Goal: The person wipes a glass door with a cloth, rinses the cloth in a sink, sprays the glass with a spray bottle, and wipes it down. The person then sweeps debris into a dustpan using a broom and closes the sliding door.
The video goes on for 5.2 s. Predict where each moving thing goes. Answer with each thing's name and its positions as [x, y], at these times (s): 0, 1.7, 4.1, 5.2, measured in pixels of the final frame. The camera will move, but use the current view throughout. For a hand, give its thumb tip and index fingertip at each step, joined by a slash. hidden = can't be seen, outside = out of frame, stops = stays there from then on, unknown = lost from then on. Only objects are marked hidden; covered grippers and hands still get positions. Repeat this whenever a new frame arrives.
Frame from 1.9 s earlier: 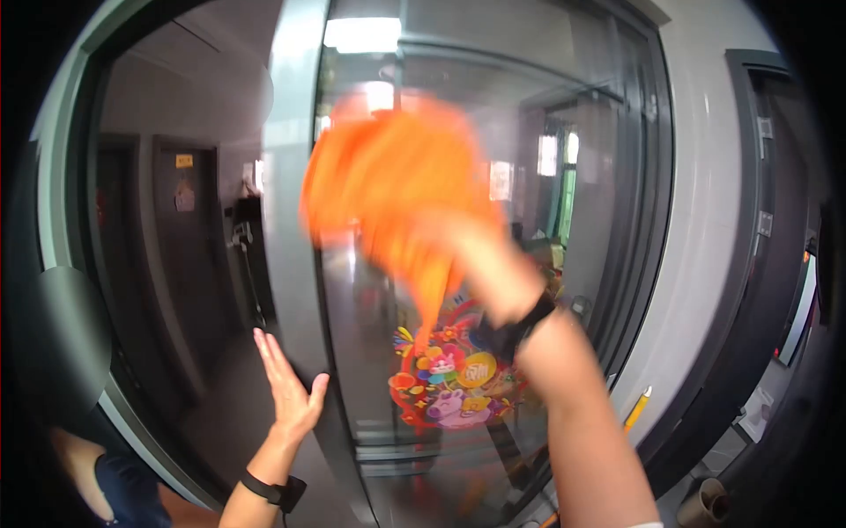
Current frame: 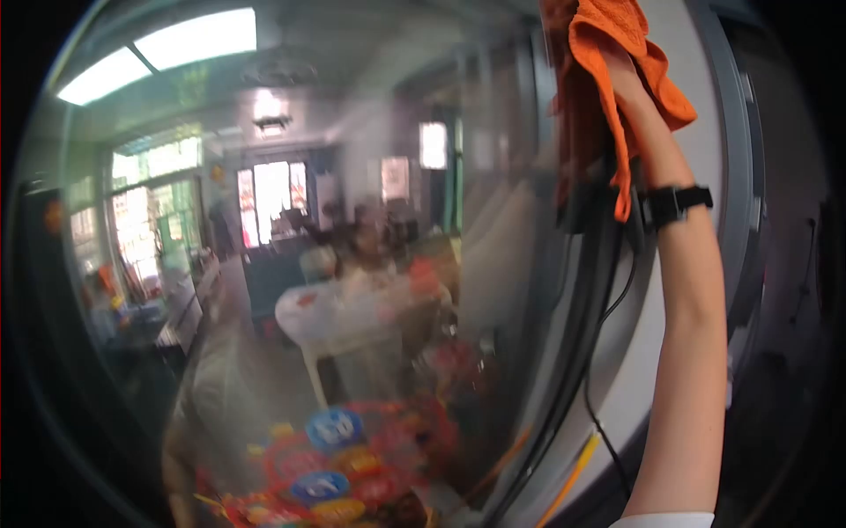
orange cloth: [628, 66] outside [510, 480] outside
left hand: outside/[150, 526] outside outside outside
right hand: [582, 45]/[587, 31] outside [518, 448]/[544, 430] outside

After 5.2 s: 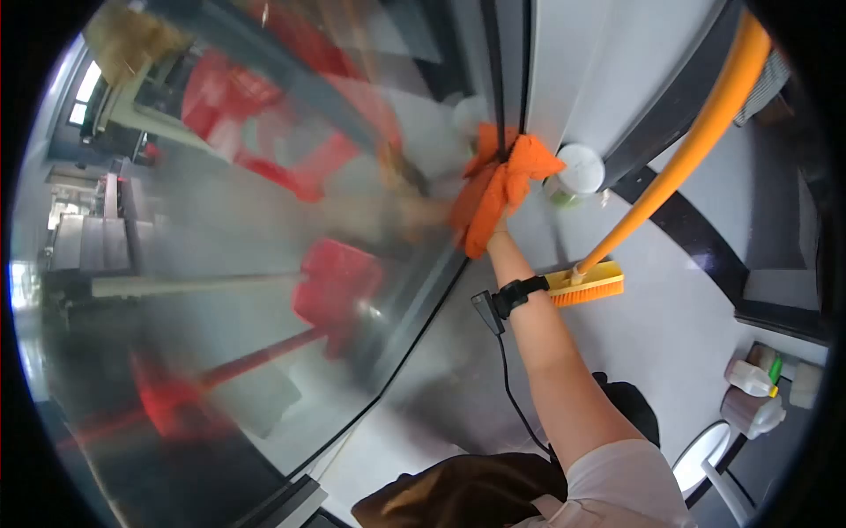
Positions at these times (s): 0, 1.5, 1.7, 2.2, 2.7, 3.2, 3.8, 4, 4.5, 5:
orange cloth: [502, 182] hidden outside [375, 473] [396, 419] [409, 380] [520, 228] [490, 266] [326, 486] outside
sliding glass door with hippo sticker: [225, 224] [225, 224] [225, 224] [225, 224] [225, 224] [225, 224] [225, 224] [174, 361] [97, 374] hidden

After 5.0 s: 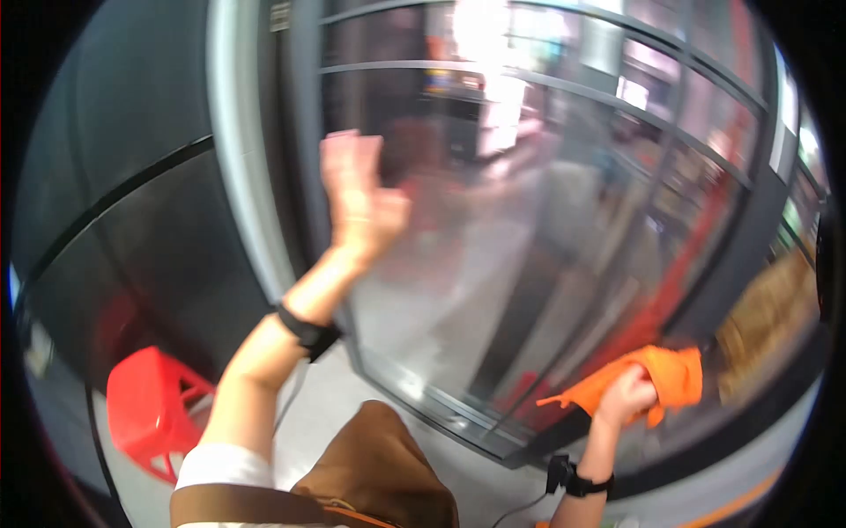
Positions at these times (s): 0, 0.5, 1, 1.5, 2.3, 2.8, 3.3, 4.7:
orange cloth: [641, 376] [597, 346] [616, 348] [768, 168] [805, 251] [780, 329] [663, 404] hidden
sliding glass door with hippo sticker: [529, 198] outside stops
left hand: [387, 187]/[382, 137] [590, 238]/[569, 122] [707, 238]/[710, 224] [667, 216]/[669, 200] [678, 213]/[704, 204] [648, 257]/[685, 234] [694, 392]/[685, 425] unknown
right hand: [649, 360]/[660, 353] [585, 318]/[610, 311] [595, 333]/[610, 322] [759, 147]/[765, 134] [799, 230]/[809, 219] [800, 317]/[808, 309] [660, 407]/[662, 397] unknown

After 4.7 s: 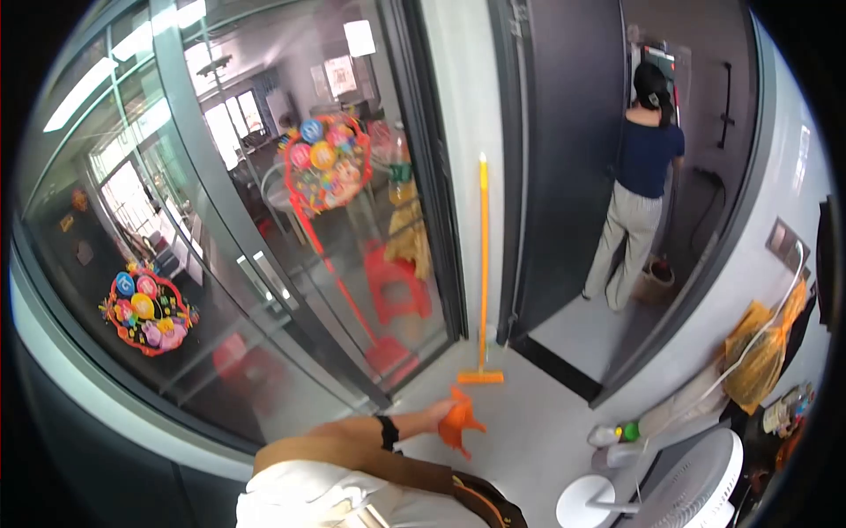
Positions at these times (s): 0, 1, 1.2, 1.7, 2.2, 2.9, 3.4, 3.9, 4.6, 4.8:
orange cloth: [459, 422] [317, 405] [334, 405] [326, 399] [327, 408] [410, 470] [470, 493] [379, 376] [292, 216] [249, 142]
white spray bottle: hidden [331, 52] [371, 84] [399, 252] [403, 356] outside hidden hidden hidden hidden
left hand: [457, 401]/[462, 408] [307, 398]/[324, 397] [322, 391]/[331, 388] [318, 384]/[324, 383] [326, 393]/[332, 394] [419, 448]/[427, 459] [471, 472]/[487, 476] unknown
right hand: [637, 517]/[654, 514] outside [366, 20]/[372, 22] [401, 201]/[402, 206] [396, 322]/[402, 315] outside unknown

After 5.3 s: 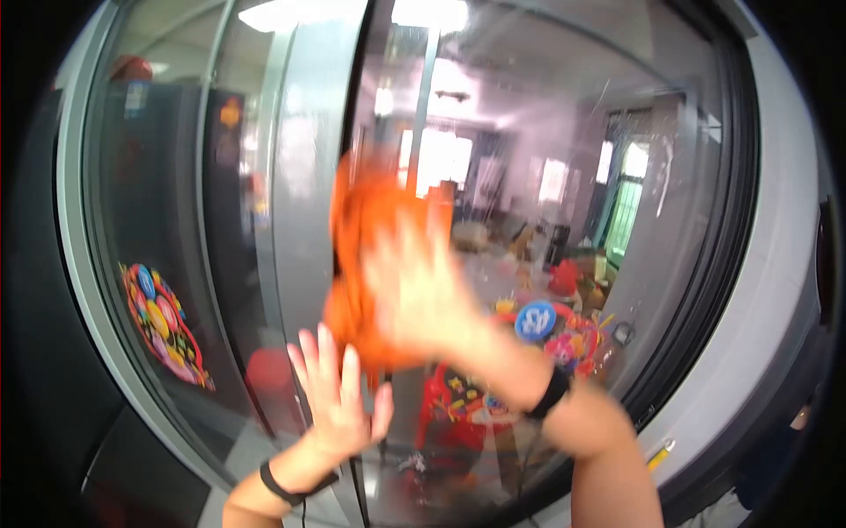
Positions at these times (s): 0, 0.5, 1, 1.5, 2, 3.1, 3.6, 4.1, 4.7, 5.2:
orange cloth: [377, 264] outside outside outside [708, 191] [628, 158] [680, 234] [619, 369] [673, 318] [625, 399]
left hand: [383, 387]/[357, 346] [350, 400]/[349, 363] [341, 399]/[348, 366] [345, 400]/[353, 369] [335, 389]/[348, 360] [339, 388]/[360, 360] [340, 384]/[362, 357] [343, 380]/[367, 357] [350, 380]/[359, 352] [351, 379]/[354, 352]
right hand: [389, 295]/[378, 253] outside outside outside [683, 191]/[689, 165] [605, 167]/[630, 132] [657, 235]/[677, 213] [605, 373]/[618, 348] [654, 329]/[666, 310] [703, 202]/[712, 186]

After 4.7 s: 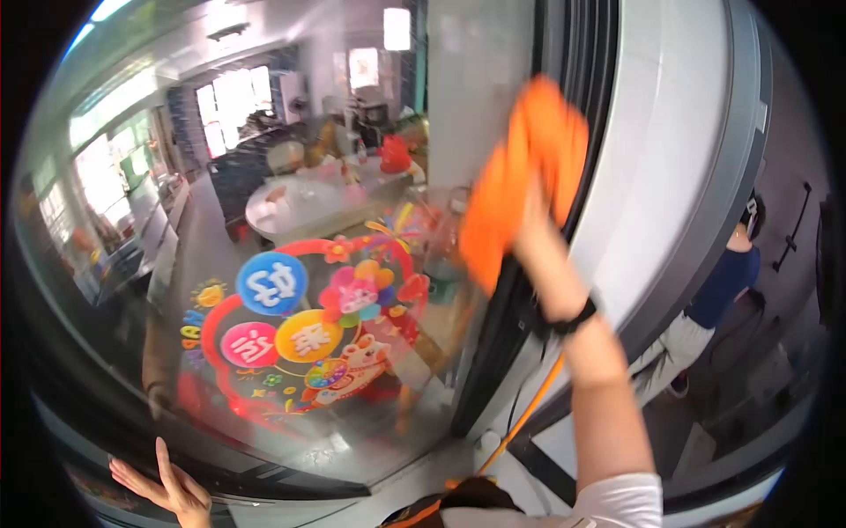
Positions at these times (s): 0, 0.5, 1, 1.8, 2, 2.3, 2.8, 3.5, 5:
orange cloth: [526, 172] [500, 290] [477, 364] [321, 398] [241, 426] [335, 482] hidden hidden hidden
left hand: [165, 466]/[146, 436] [164, 465]/[146, 436] [168, 460]/[156, 437] [211, 476]/[186, 459] [227, 489]/[192, 484] [315, 497]/[292, 501] [317, 499]/[308, 502] [323, 494]/[317, 502] [329, 494]/[325, 503]
right hand: [502, 194]/[511, 164] [527, 7]/outside [455, 368]/[455, 351] [306, 402]/[307, 372] [224, 420]/[222, 396] [334, 479]/[321, 479] [407, 432]/[403, 427] [436, 409]/[437, 404] [487, 391]/[494, 386]

